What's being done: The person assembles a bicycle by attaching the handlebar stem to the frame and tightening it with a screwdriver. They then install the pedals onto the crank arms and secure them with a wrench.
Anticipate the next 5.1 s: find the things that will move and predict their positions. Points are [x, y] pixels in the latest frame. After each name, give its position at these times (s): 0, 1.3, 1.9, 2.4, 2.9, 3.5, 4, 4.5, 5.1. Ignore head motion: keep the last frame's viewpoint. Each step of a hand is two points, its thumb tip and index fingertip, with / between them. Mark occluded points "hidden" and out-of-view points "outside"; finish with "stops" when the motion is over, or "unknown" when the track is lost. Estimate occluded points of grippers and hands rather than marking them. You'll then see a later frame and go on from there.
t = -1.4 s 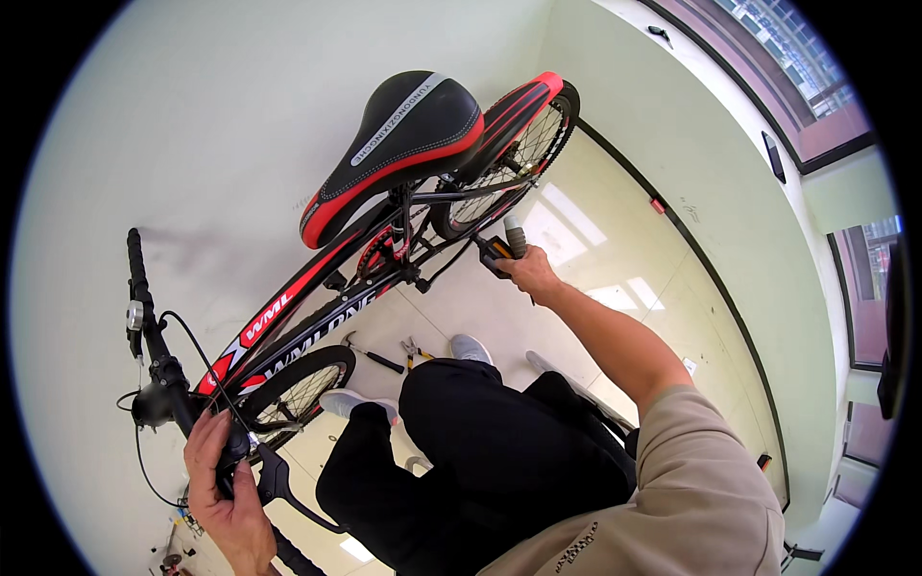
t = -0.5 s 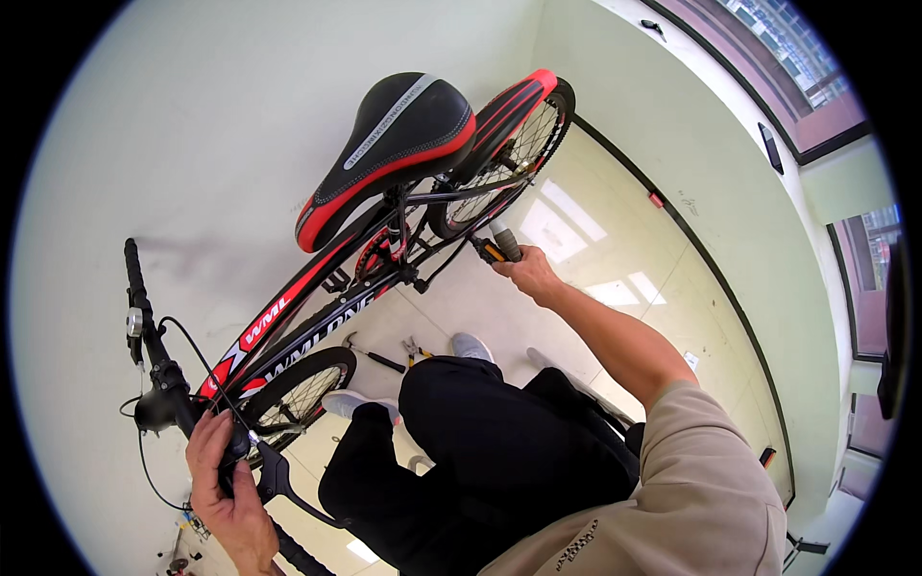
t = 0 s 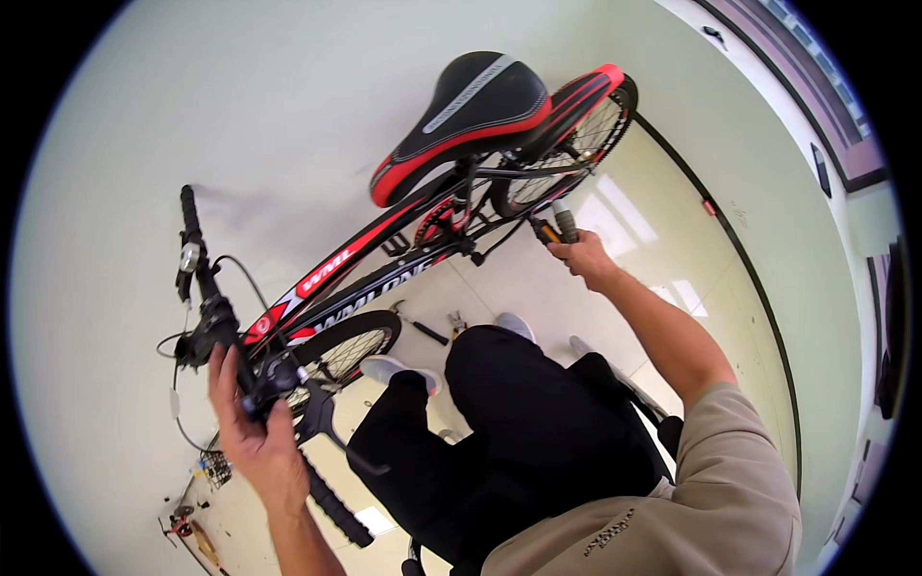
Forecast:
grey-handled screwdriver: [568, 230] [571, 233] [574, 238] [572, 239] [587, 234] [588, 232] [588, 225] [582, 229] [577, 240]
left hand: [276, 403]/[232, 347] [275, 407]/[239, 340] [275, 408]/[236, 337] [277, 407]/[238, 336] [282, 401]/[247, 329] [280, 397]/[246, 326] [291, 387]/[260, 323] [296, 386]/[263, 324] [279, 398]/[256, 333]
right hand: [549, 247]/[559, 248] [548, 243]/[556, 244] [550, 242]/[561, 245] [548, 244]/[559, 246] [562, 237]/[572, 241] [565, 230]/[573, 237] [567, 227]/[572, 233] [562, 233]/[568, 239] [568, 262]/[562, 257]

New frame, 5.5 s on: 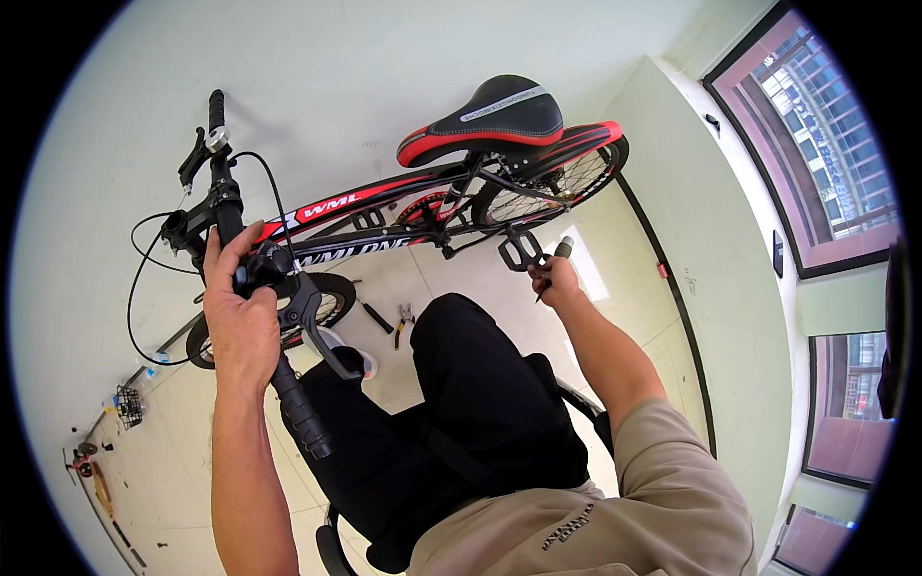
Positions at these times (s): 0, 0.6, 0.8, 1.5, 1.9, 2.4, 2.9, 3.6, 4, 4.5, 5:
grey-handled screwdriver: [558, 261] [546, 262] [543, 264] [550, 256] [546, 257] [552, 263] [542, 259] [540, 256] [549, 262] stops
right hand: [544, 264]/[542, 256] [534, 256]/[531, 261] [524, 260]/[531, 264] [542, 245]/[542, 253] [535, 249]/[537, 258] [538, 249]/[533, 258] [517, 266]/[529, 262] [525, 258]/[534, 258] [531, 261]/[537, 266] [524, 254]/[532, 257] [527, 253]/[531, 258]

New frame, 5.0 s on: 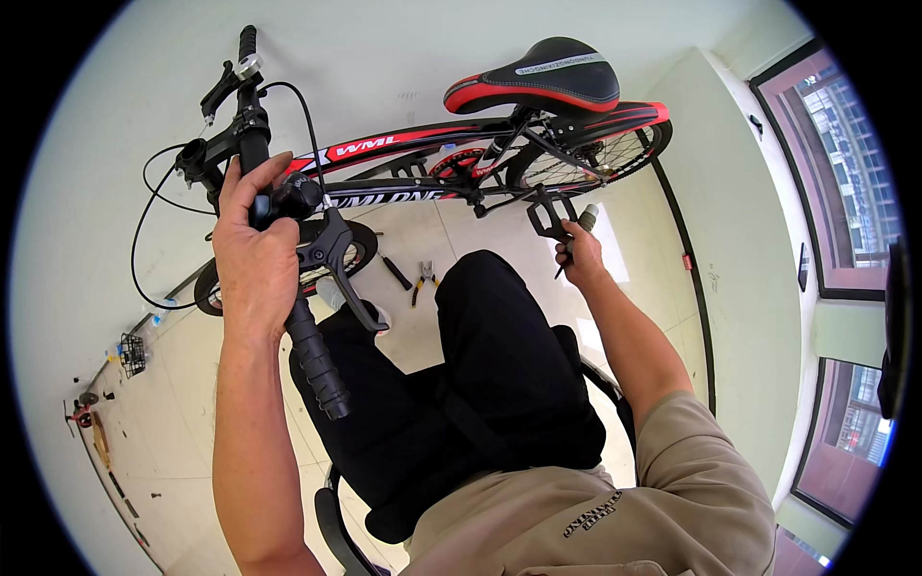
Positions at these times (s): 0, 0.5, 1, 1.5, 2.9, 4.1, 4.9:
right hand: [563, 221]/[566, 228] [560, 223]/[566, 229] [565, 224]/[570, 230] [566, 229]/[571, 233] [573, 218]/[571, 227] [580, 215]/[574, 225] [585, 217]/[578, 228]

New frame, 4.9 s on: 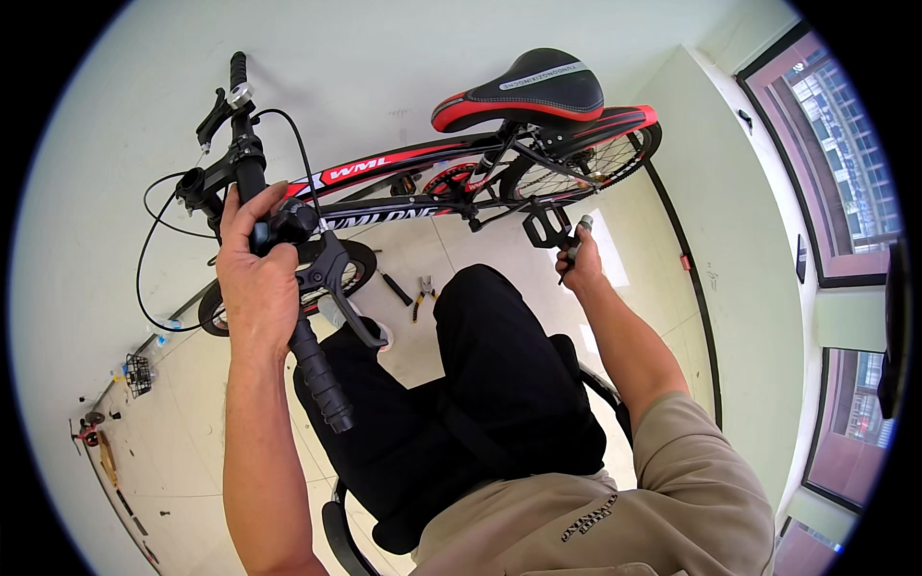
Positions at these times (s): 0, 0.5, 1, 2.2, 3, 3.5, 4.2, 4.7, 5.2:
grey-handled screwdriver: [578, 240] [574, 237] [578, 237] [576, 239] [561, 238] [589, 243] [598, 269] stops
left hand: [280, 251]/[283, 185] [279, 252]/[282, 185] [279, 252]/[284, 185] [283, 250]/[288, 184] [282, 250]/[276, 188] [286, 239]/[282, 182] [283, 242]/[271, 177] [279, 255]/[265, 182] [283, 237]/[246, 173]
right hand: [580, 225]/[573, 236] [562, 224]/[567, 234] [580, 222]/[573, 233] [574, 225]/[572, 236] [556, 232]/[552, 237] [580, 230]/[576, 237] [595, 262]/[590, 270] [590, 255]/[587, 266] [596, 252]/[593, 261]

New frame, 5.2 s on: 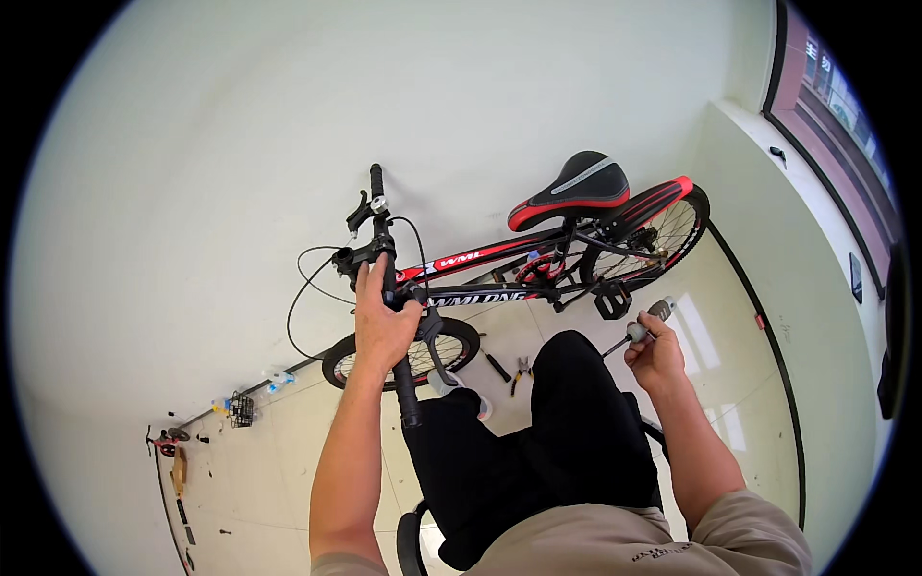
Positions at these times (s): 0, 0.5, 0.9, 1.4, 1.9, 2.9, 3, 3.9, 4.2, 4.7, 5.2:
grey-handled screwdriver: [644, 324] [653, 321] [650, 325] [650, 325] [635, 325] [622, 321] stops
left hand: [408, 298]/[383, 255] [384, 255]/[368, 238] [416, 327]/[392, 286] [403, 314]/[380, 280] [403, 320]/[393, 280] [400, 322]/[394, 283] [399, 321]/[392, 281] [392, 316]/[378, 276] [397, 319]/[382, 277] stops
right hand: [644, 312]/[644, 321] [653, 309]/[652, 317] [651, 312]/[650, 320] [651, 312]/[649, 318] [634, 312]/[630, 322] [626, 313]/[636, 311] stops

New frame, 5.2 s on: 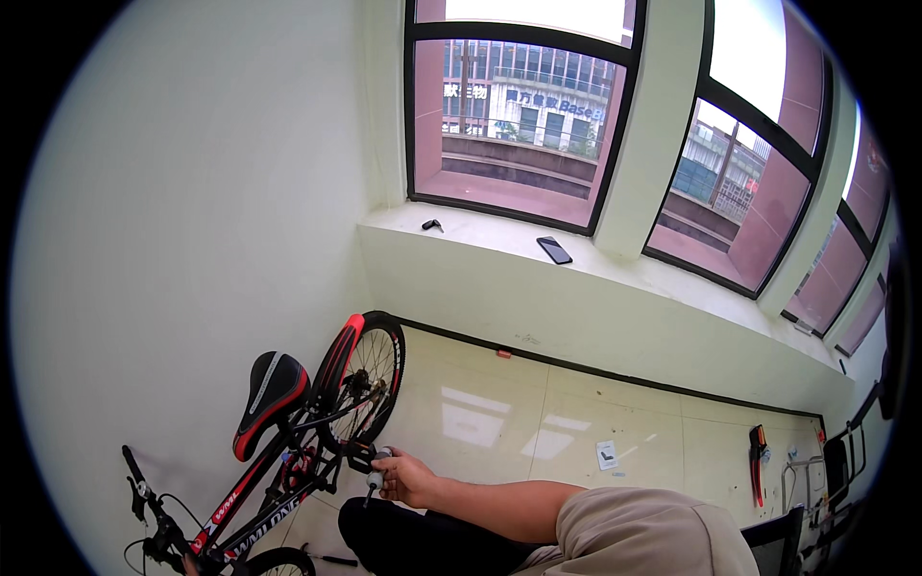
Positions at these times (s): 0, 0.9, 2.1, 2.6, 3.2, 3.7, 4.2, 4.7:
grey-handled screwdriver: [377, 471] [370, 470] [370, 471] [373, 473] [374, 476] [395, 465] stops
left hand: outside/[188, 554] [213, 575]/[185, 554] [210, 575]/[180, 553] outside/[192, 568] outside/[196, 571] [226, 568]/[202, 554] [215, 571]/[199, 560] [194, 558]/[192, 552]
right hand: [374, 463]/[383, 448] [368, 463]/[370, 453] [367, 463]/[373, 448] [370, 462]/[374, 452] [372, 465]/[374, 453] [393, 452]/[397, 459] stops

